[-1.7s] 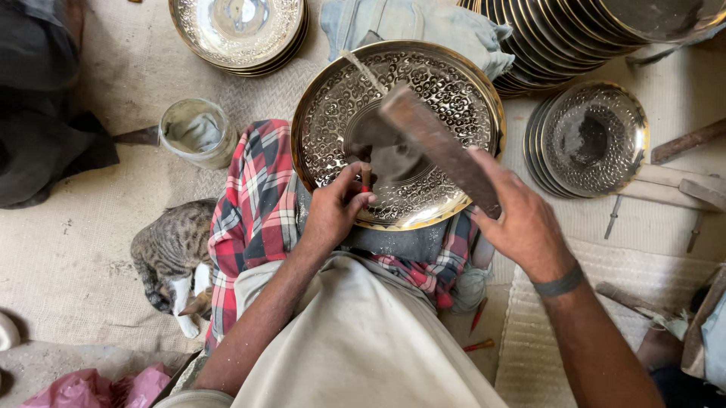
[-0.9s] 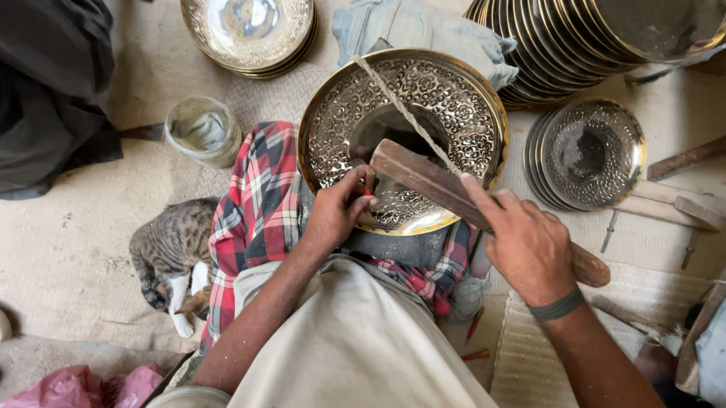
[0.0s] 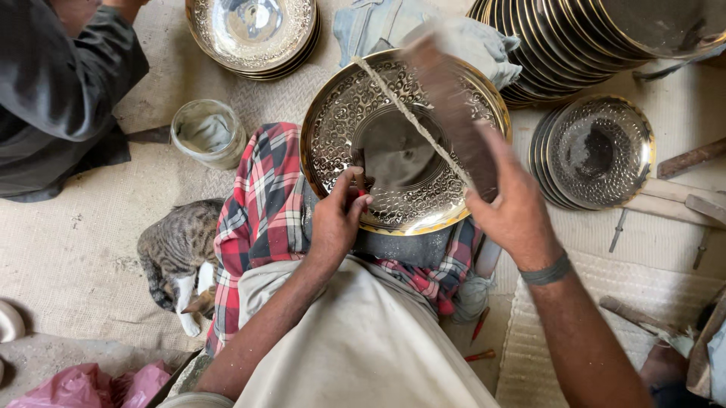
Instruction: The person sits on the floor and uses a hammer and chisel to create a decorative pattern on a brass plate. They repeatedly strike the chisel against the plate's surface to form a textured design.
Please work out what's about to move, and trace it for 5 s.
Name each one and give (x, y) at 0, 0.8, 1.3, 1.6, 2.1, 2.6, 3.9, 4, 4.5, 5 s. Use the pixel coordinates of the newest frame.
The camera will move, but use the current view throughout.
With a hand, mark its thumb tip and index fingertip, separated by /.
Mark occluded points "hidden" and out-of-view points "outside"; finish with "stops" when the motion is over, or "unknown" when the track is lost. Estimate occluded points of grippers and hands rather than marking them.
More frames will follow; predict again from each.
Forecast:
flat wooden mallet stick: (467, 142) (452, 160) (457, 180) (455, 177) (458, 183) (474, 200) (476, 202) (462, 172) (488, 190) (484, 216)
small red-handled chisel: (361, 190) (360, 191) (360, 189) (361, 190) (362, 188) (362, 189) (367, 187) (365, 185) (369, 188) (389, 190)
left hand: (368, 199)/(360, 170) (370, 200)/(360, 171) (367, 198)/(358, 169) (368, 198)/(361, 169) (369, 196)/(360, 166) (369, 198)/(362, 168) (372, 197)/(362, 166) (368, 197)/(363, 166) (379, 197)/(372, 167) (390, 205)/(394, 170)
right hand: (465, 195)/(474, 127) (473, 198)/(458, 134) (475, 200)/(452, 144) (472, 204)/(451, 143) (480, 209)/(458, 150) (480, 224)/(466, 164) (478, 218)/(475, 167) (478, 217)/(474, 167) (474, 233)/(493, 196) (468, 245)/(486, 209)

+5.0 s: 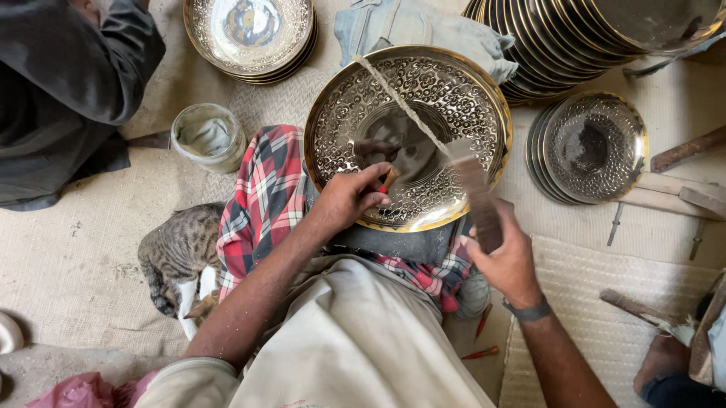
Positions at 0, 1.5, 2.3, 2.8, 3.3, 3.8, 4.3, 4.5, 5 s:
flat wooden mallet stick: (481, 207) (498, 193) (468, 202) (487, 199) (476, 201) (479, 196) (510, 170) (474, 181) (472, 185)
small red-handled chisel: (386, 185) (384, 183) (390, 181) (388, 181) (387, 179) (377, 171) (381, 175) stops
left hand: (387, 199)/(391, 164) (383, 197)/(387, 162) (390, 200)/(400, 166) (388, 198)/(400, 166) (387, 195)/(398, 163) (381, 179)/(386, 152) (381, 190)/(387, 155) stops
right hand: (466, 237)/(483, 200) (481, 230)/(504, 193) (471, 243)/(484, 205) (473, 242)/(490, 206) (481, 241)/(501, 203) (476, 240)/(497, 202) (476, 216)/(494, 175) (478, 229)/(488, 181) (476, 232)/(488, 188)

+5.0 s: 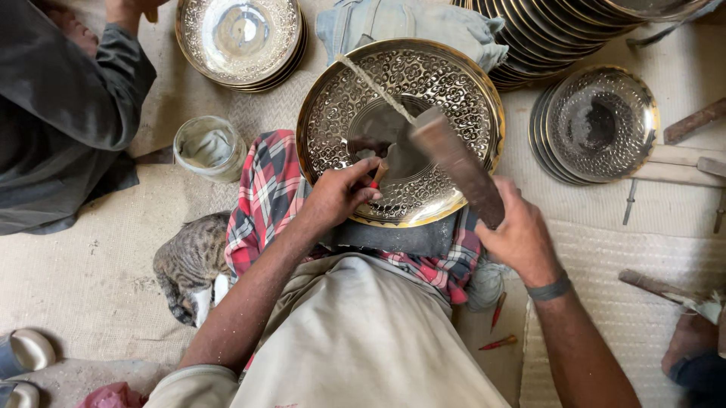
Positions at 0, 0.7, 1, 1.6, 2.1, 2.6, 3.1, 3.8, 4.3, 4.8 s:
flat wooden mallet stick: (468, 178) (468, 178) (458, 188) (457, 182) (458, 187) (461, 192) (477, 190) (458, 190) (477, 208) (464, 196)
right hand: (477, 226)/(486, 180) (477, 217)/(490, 177) (469, 228)/(480, 183) (469, 233)/(475, 188) (469, 232)/(473, 188) (472, 227)/(487, 184) (467, 231)/(481, 192) (472, 233)/(483, 183) stops

